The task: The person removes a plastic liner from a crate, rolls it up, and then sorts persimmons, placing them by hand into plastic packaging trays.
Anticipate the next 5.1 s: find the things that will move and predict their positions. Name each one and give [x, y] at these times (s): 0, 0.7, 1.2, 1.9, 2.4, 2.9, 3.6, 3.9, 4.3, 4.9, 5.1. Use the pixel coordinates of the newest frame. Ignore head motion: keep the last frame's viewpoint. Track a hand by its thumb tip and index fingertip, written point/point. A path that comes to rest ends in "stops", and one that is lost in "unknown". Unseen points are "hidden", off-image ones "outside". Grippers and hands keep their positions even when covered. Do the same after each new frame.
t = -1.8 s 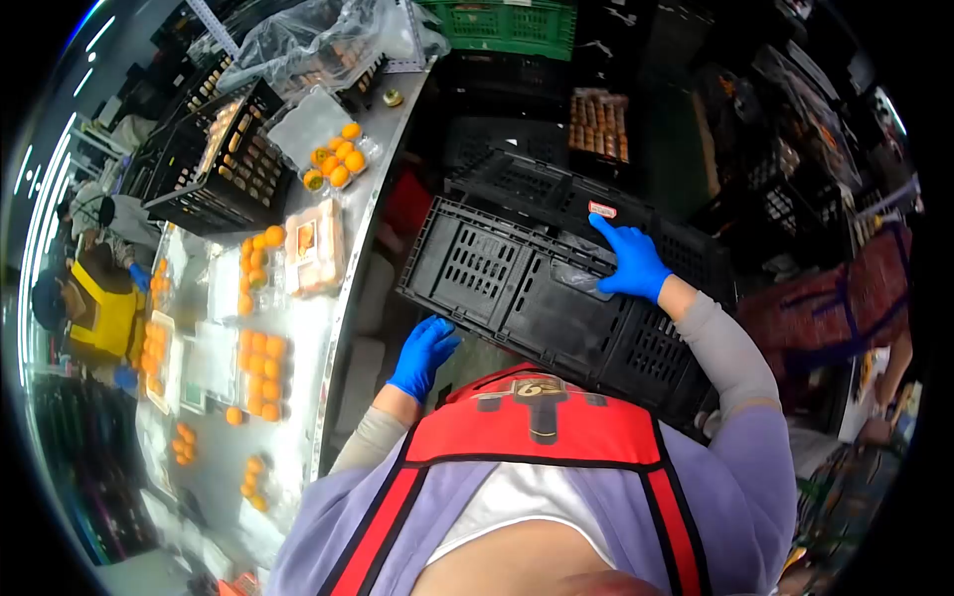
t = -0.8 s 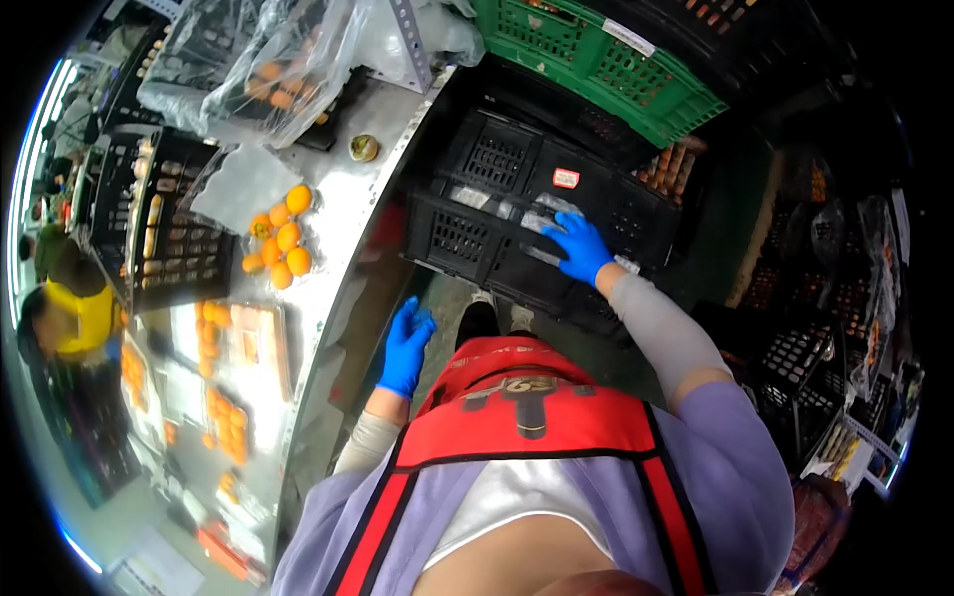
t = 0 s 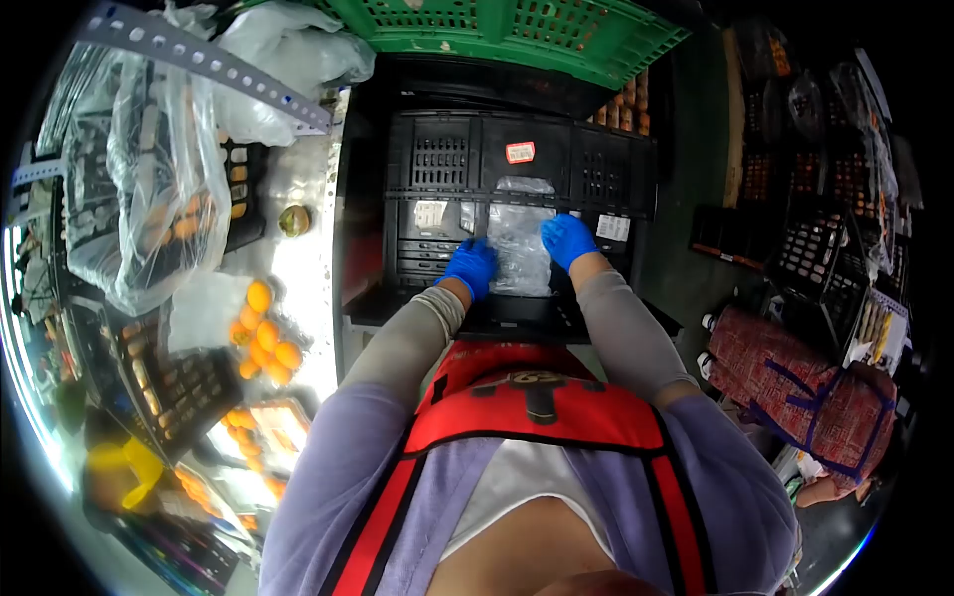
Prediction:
black folding crate: [517, 223] [515, 230] [510, 230] [518, 233] [534, 216] [514, 209] [535, 204] [522, 205] [521, 176] stops
clear plastic liner: [519, 241] [519, 241] [519, 241] [519, 241] [519, 241] [519, 241] [519, 241] [519, 241] [527, 205] [400, 357] [376, 399]
left hand: [489, 274]/[493, 261] [503, 269]/[496, 237] [503, 262]/[489, 238] [495, 248]/[488, 242] [430, 230]/[427, 232] [394, 216]/[399, 207] [472, 227]/[480, 193] [393, 225]/[402, 200] [478, 247]/[447, 225] [335, 472]/[336, 438] [323, 466]/[305, 445]
right hand: [554, 222]/[552, 228] [616, 141]/[609, 141] [609, 148]/[607, 144] [641, 141]/[625, 150] [623, 133]/[617, 138] [554, 265]/[557, 250] [604, 265]/[599, 241] [659, 247]/[661, 215] [490, 296]/[479, 268] [489, 290]/[470, 242] [484, 346]/[464, 330]

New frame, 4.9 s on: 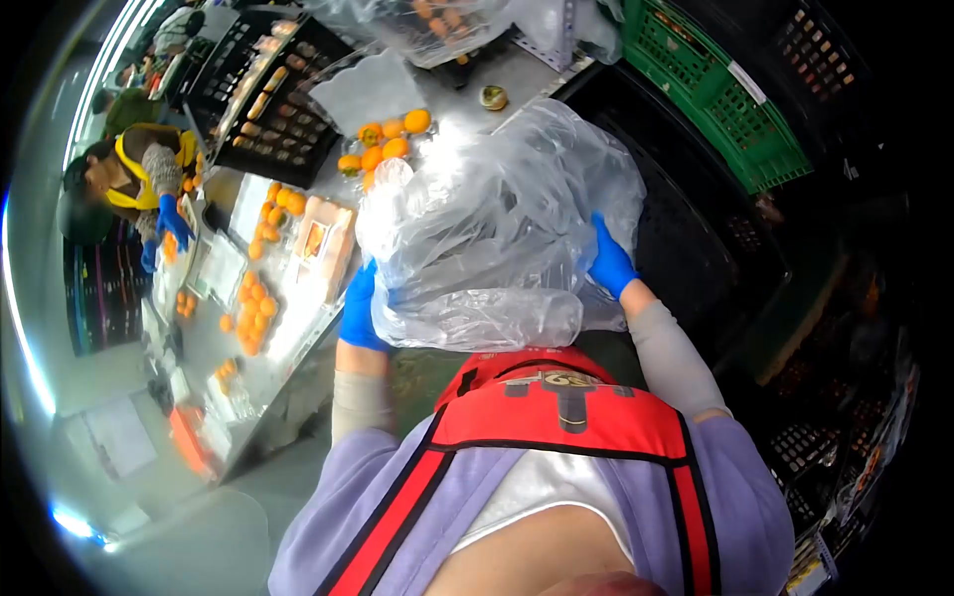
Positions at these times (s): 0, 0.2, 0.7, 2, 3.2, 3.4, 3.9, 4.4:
clear plastic liner: [499, 231] [423, 267] [376, 417] [409, 452] [387, 475] [380, 462] [395, 443] [409, 421]
left hand: [380, 254]/[405, 235] [358, 257]/[357, 234] [415, 360]/[436, 343] [413, 404]/[423, 385] [409, 430]/[411, 415] [390, 418]/[394, 402] [396, 408]/[401, 394] [372, 446]/[358, 418]
right hand: [579, 258]/[593, 215] [558, 279]/[554, 256] [441, 326]/[434, 322] [443, 395]/[436, 386] [403, 438]/[392, 425] [402, 448]/[394, 438] [417, 422]/[411, 424] [423, 408]/[421, 396]

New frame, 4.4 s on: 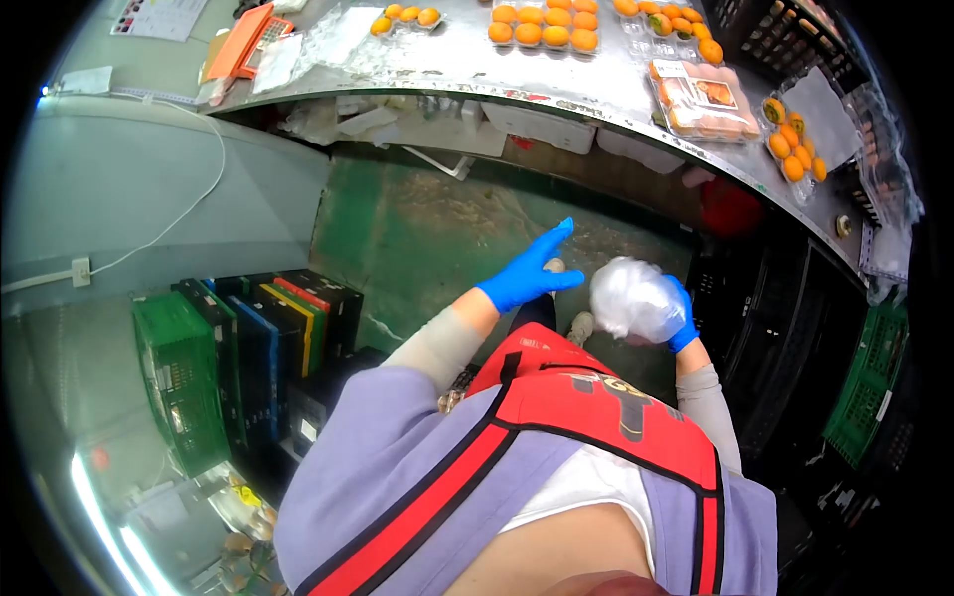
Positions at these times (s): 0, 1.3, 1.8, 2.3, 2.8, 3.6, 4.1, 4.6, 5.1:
clear plastic liner: [635, 299] [859, 332] [902, 297] [863, 281] [895, 293] stops
left hand: [579, 276]/[569, 227] [670, 163]/[676, 161] [715, 143]/[715, 146] [688, 129]/[689, 134] [689, 115]/[689, 121] [468, 6]/[475, 6] [474, 6]/outside [486, 4]/outside outside
right hand: [632, 297]/[634, 284] [853, 339]/[861, 347] [905, 296]/[913, 313] [865, 278]/[874, 274] [898, 309]/[907, 307] [682, 64]/[690, 49] [614, 53]/[614, 40] [604, 52]/[608, 48] [597, 9]/outside

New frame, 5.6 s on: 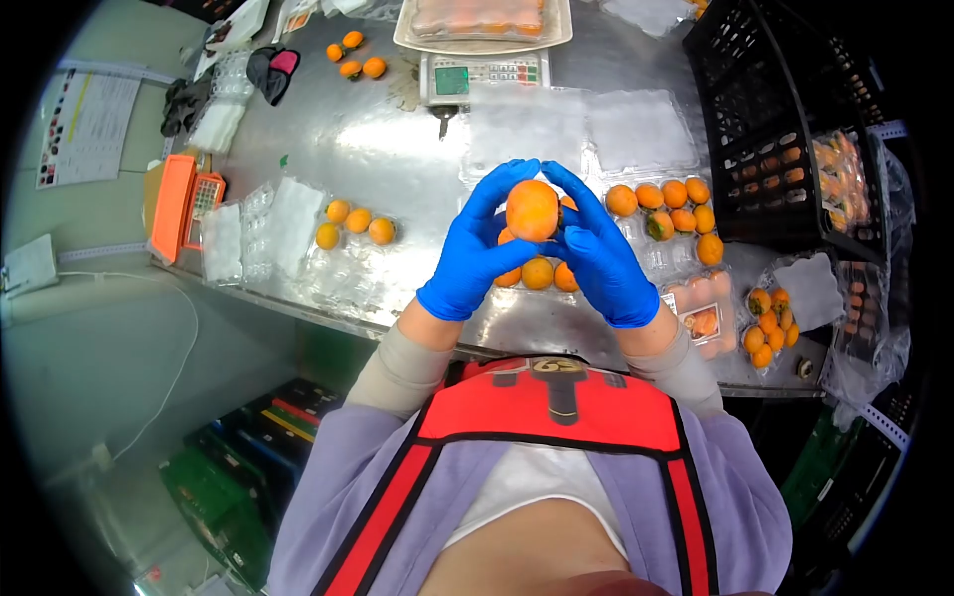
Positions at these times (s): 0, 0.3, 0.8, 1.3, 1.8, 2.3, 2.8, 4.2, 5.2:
clear plastic clamshell tray: [238, 238] [238, 238] [238, 238] [238, 238] [238, 238] [217, 219] [282, 128] [280, 138] [280, 138]
orange persimmon: [532, 210] [547, 215] [544, 224] [534, 226] [505, 223] [451, 211] [473, 186] [295, 94] [298, 116]
left hand: [535, 249]/[525, 168] [539, 261]/[524, 172] [524, 239]/[531, 177] [544, 263]/[503, 165] [313, 238]/[272, 228] [241, 225]/[232, 225] [335, 102]/[325, 98] [309, 91]/[291, 91] [347, 119]/[324, 92]
right hand: [562, 235]/[553, 173] [546, 246]/[567, 165] [535, 255]/[578, 177] [567, 241]/[569, 173] [523, 222]/[512, 192] [465, 214]/[460, 188] [506, 179]/[468, 173] [477, 190]/[449, 202] [630, 209]/[619, 197]

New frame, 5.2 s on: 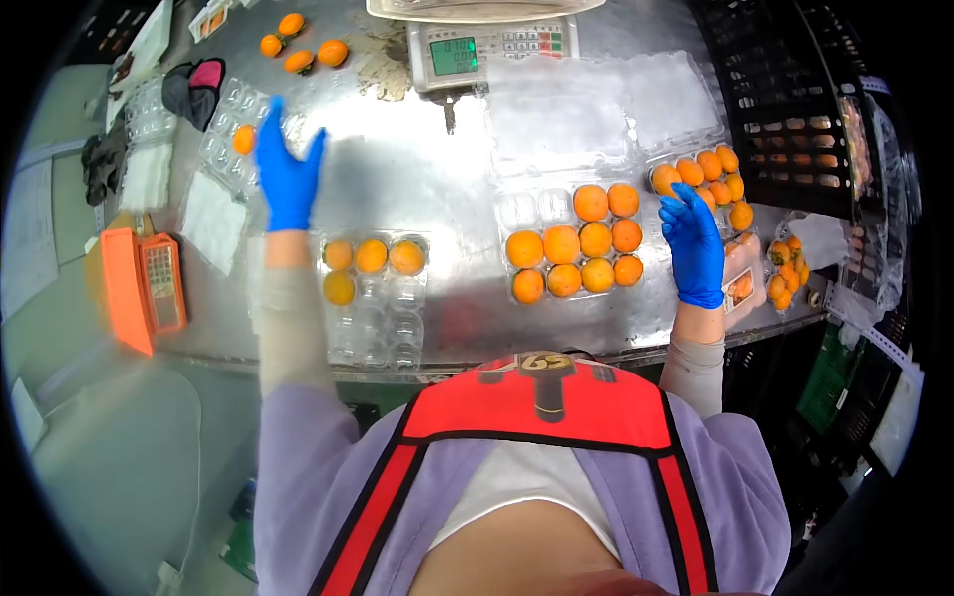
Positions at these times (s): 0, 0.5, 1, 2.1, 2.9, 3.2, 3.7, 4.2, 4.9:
orange persimmon: [590, 203] [590, 203] [596, 202] [693, 264] [697, 261] [706, 258] [710, 277] [657, 229] [268, 130]
left hand: [322, 131]/[282, 101] [573, 242]/[565, 199] [594, 214]/[597, 183] [658, 269]/[637, 186] [677, 289]/[668, 186] [683, 300]/[645, 159] [698, 297]/[673, 191] [630, 239]/[625, 149] [285, 127]/[240, 125]
right hand: [696, 205]/[677, 187] [676, 238]/[656, 221] [696, 271]/[675, 255] [676, 282]/[725, 200] [711, 275]/[690, 180] [684, 278]/[711, 177] [665, 273]/[709, 234] [672, 245]/[722, 166] [621, 220]/[636, 157]

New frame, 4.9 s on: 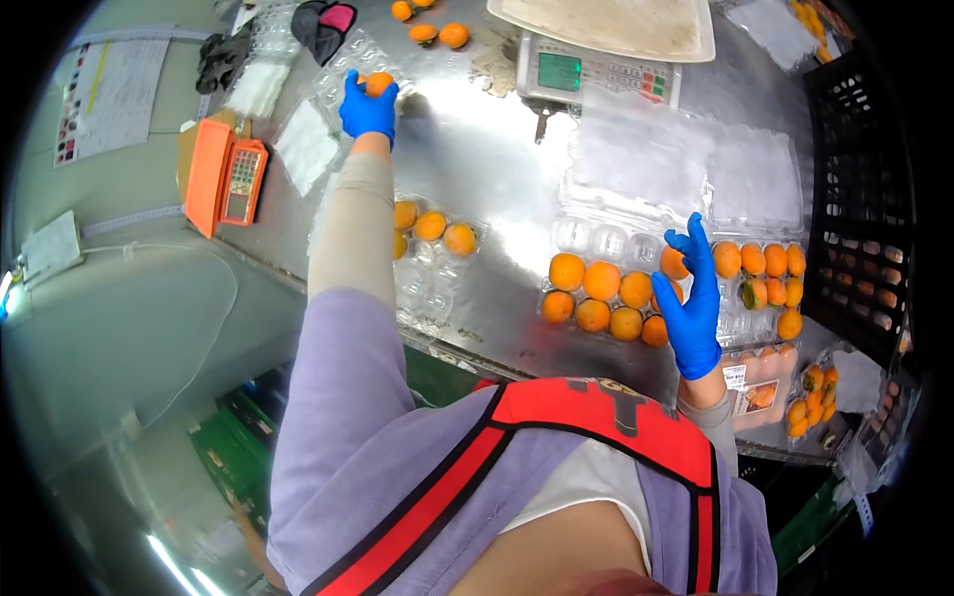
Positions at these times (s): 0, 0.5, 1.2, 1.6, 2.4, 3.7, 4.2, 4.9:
orange persimmon: [675, 262] [675, 262] [679, 261] [687, 260] [677, 289] [686, 300] [718, 285] [693, 296]
left hand: [394, 88]/[355, 73] [412, 84]/[371, 68] [671, 268]/[684, 240] [672, 278]/[686, 244] [655, 338]/[665, 237] [672, 334]/[690, 236] [679, 348]/[704, 231] [664, 285]/[677, 257]
right hand: [659, 277]/[694, 222] [699, 290]/[733, 248] [705, 336]/[737, 295] [702, 341]/[733, 296] [666, 319]/[702, 236] [703, 326]/[729, 234] [752, 290]/[694, 232] [674, 314]/[722, 283]

